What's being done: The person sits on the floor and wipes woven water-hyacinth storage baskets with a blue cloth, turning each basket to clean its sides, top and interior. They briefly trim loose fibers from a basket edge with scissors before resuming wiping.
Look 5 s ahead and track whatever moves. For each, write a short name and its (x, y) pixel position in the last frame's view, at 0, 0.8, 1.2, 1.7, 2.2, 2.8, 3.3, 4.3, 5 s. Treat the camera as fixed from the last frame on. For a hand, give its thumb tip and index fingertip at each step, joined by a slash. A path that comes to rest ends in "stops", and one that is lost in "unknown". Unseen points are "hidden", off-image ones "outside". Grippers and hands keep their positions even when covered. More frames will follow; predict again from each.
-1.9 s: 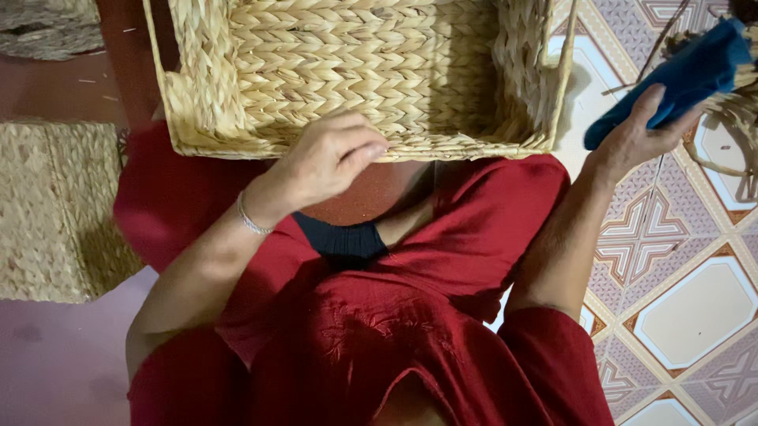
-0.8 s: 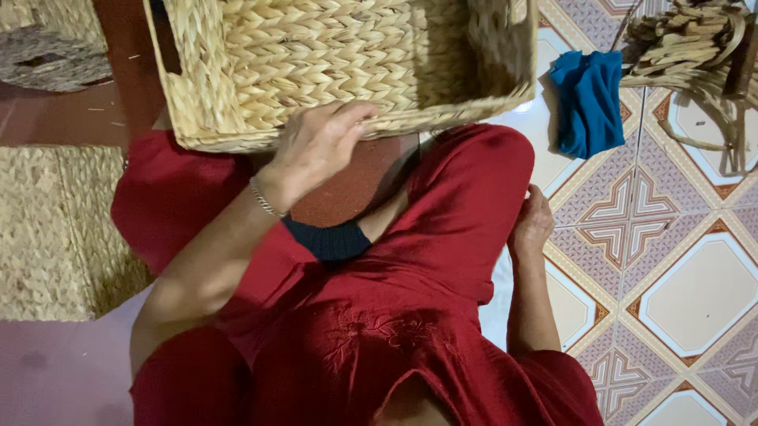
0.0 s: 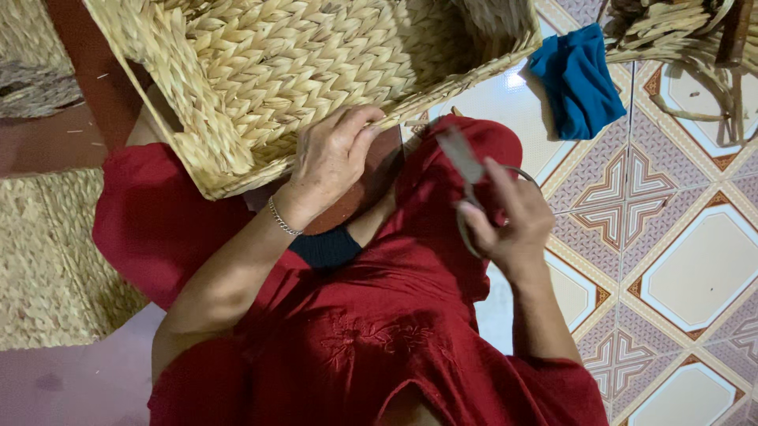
woven water-hyacinth basket: (320, 65) (324, 64) (323, 63) (319, 60) (317, 55) (311, 48) (305, 49) (303, 28) (329, 18)
blue cloth: (578, 83) (578, 83) (578, 83) (578, 83) (578, 83) (578, 83) (578, 83) (575, 62) (575, 69)
metal scissors: (480, 187) (451, 166) (441, 172) (429, 174) (436, 176) (438, 170) (559, 176) (517, 206) (517, 206)
left hand: (374, 125)/(375, 115) (385, 128)/(383, 116) (392, 129)/(383, 116) (393, 123)/(390, 110) (390, 121)/(384, 107) (382, 116)/(382, 105) (388, 114)/(383, 106) (393, 99)/(387, 96) (290, 157)/(271, 145)
right hand: (465, 205)/(491, 166) (445, 189)/(457, 147) (435, 190)/(449, 150) (429, 193)/(443, 153) (434, 185)/(437, 155) (432, 177)/(425, 157) (539, 187)/(551, 166) (532, 107)/(582, 63) (567, 78)/(583, 54)

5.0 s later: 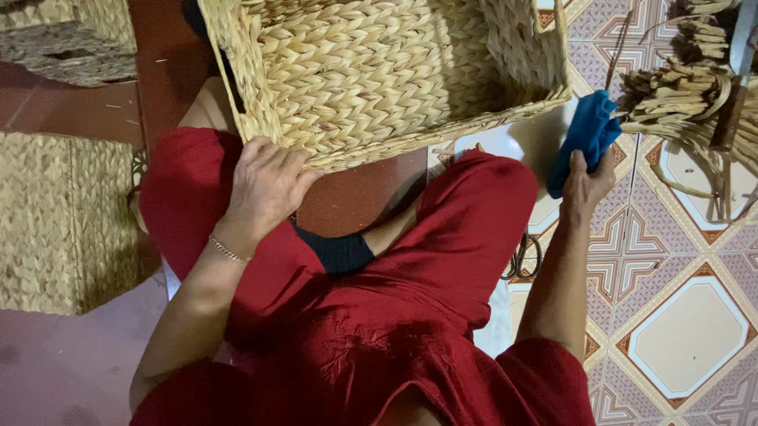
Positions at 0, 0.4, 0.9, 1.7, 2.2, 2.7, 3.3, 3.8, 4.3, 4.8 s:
woven water-hyacinth basket: (379, 59) (378, 57) (420, 74) (414, 11) (399, 22) (401, 13) (386, 11) (368, 21) outside outside
blue cloth: (586, 140) (600, 145) (667, 66) (248, 156) outside (299, 51) (233, 139) outside (235, 103) outside
left hand: (317, 174)/(303, 159) (322, 163)/(303, 160) (301, 105)/(277, 129) outside/(221, 42) outside/(240, 32) outside/(199, 32) outside/(172, 24) outside/(172, 30) outside/(183, 10) outside
right hand: (575, 147)/(591, 129) (604, 164)/(610, 144) (615, 111)/(681, 80) (297, 178)/(260, 148) outside (355, 67)/(324, 22) (289, 148)/(251, 118) outside (305, 154)/(268, 96) outside

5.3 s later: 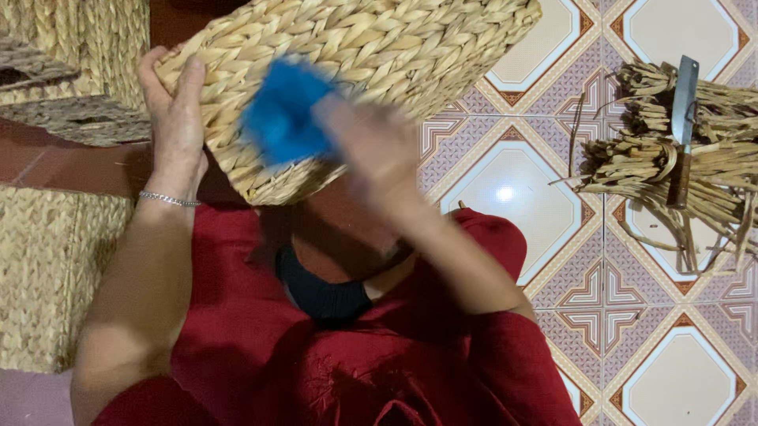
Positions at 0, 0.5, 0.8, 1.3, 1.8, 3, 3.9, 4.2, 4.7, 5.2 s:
woven water-hyacinth basket: (349, 71) (339, 79) (345, 69) (339, 73) (345, 80) (368, 125) (361, 129) (358, 142) stops
blue cloth: (290, 112) (422, 23) (224, 169) outside (514, 56) (477, 36) (472, 109) (472, 108) (357, 129) (373, 144)
left hand: (192, 66)/(168, 53) (183, 44)/(155, 29) (183, 27)/(159, 5) (192, 55)/(170, 37) (201, 138)/(241, 119) (232, 161)/(264, 151) (278, 197)/(281, 182) (285, 199)/(287, 195) (288, 203)/(289, 205) (263, 216)/(267, 213)
right hand: (340, 125)/(324, 107) (438, 48)/(452, 16) (272, 196)/(237, 164) outside (521, 43)/(514, 28) (479, 67)/(503, 27) (489, 126)/(498, 101) (479, 139)/(498, 106) (391, 152)/(397, 101) (527, 276)/(537, 268)

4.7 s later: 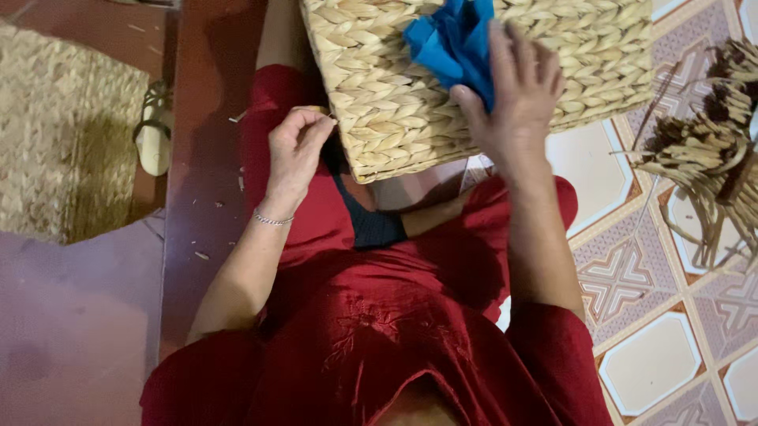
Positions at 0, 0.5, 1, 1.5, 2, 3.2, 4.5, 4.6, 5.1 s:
blue cloth: (456, 47) (469, 71) stops
metal scissors: hidden (531, 277) (524, 274) (535, 225) (347, 178) (348, 176) (355, 170) (391, 179) (592, 250)
left hand: (328, 122)/(327, 124) (299, 131)/(304, 128) (278, 132)/(282, 121) (334, 119)/(333, 120) (357, 120)/(354, 123) (350, 121)/(347, 122) (327, 103)/(331, 110) (309, 102)/(316, 115) (359, 125)/(317, 79)
right hand: (463, 87)/(497, 24) (540, 247)/(552, 240) (512, 260)/(530, 259) (585, 254)/(538, 250) (408, 170)/(370, 187) (383, 178)/(388, 206) (389, 177)/(381, 176) (438, 196)/(430, 182) (591, 237)/(627, 239)

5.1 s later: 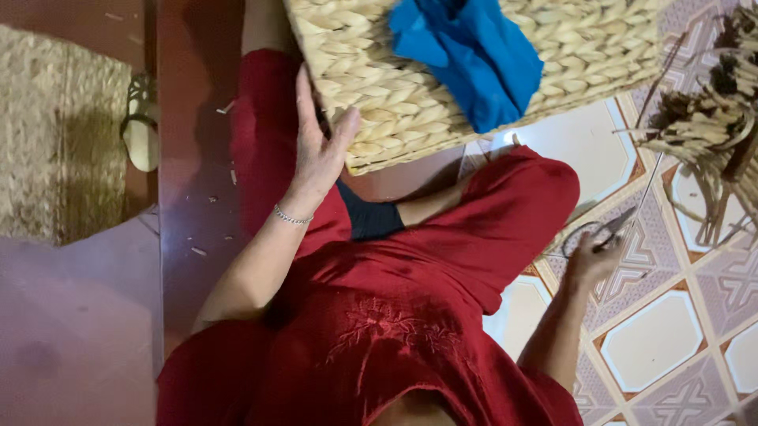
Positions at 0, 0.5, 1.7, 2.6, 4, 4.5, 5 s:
woven water-hyacinth basket: (474, 53) (440, 65) (449, 40) (459, 34) (433, 48) (426, 56) (416, 57)
blue cloth: (470, 57) (470, 57) (575, 11) outside (558, 56) (368, 152) (622, 73)
metal scissors: (598, 234) (631, 267) stops
left hand: (353, 112)/(306, 64) (310, 111)/(277, 75) (299, 109)/(282, 68) (326, 113)/(298, 74) (305, 106)/(285, 67) (287, 106)/(278, 63) (299, 104)/(282, 65)
right hand: (595, 218)/(633, 219) (588, 189)/(611, 180) (546, 50)/outside outside (556, 97)/(571, 57) (361, 190)/(348, 157) (617, 89)/(650, 49)

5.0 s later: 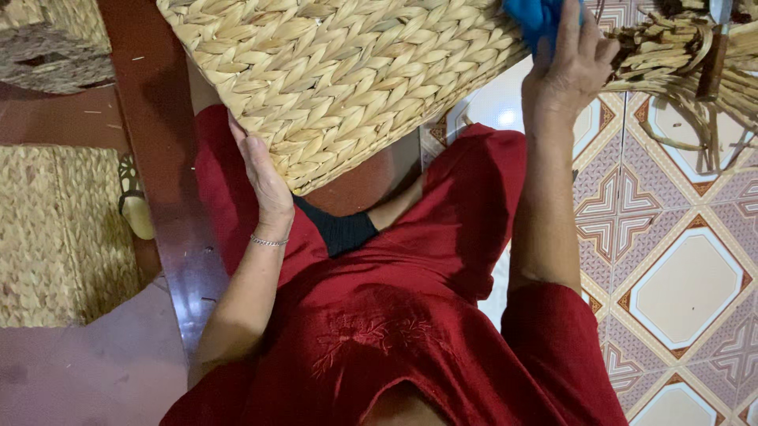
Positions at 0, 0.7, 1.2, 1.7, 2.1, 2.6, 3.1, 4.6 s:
woven water-hyacinth basket: (349, 65) (357, 63) (369, 47) (381, 48) (373, 54) (356, 36) (410, 40) (398, 51)
blue cloth: (542, 21) (443, 33) (298, 117) outside outside outside (585, 50) outside
left hand: (250, 138)/(230, 108) (250, 139)/(232, 110) (250, 142)/(240, 110) (216, 119)/(226, 102) (196, 11)/(184, 4) (165, 6)/outside (303, 135)/(229, 85) (344, 171)/(279, 138)
right hand: (552, 38)/outside (483, 62)/(464, 26) (328, 161)/(299, 121) outside outside outside (583, 41)/(603, 15) outside

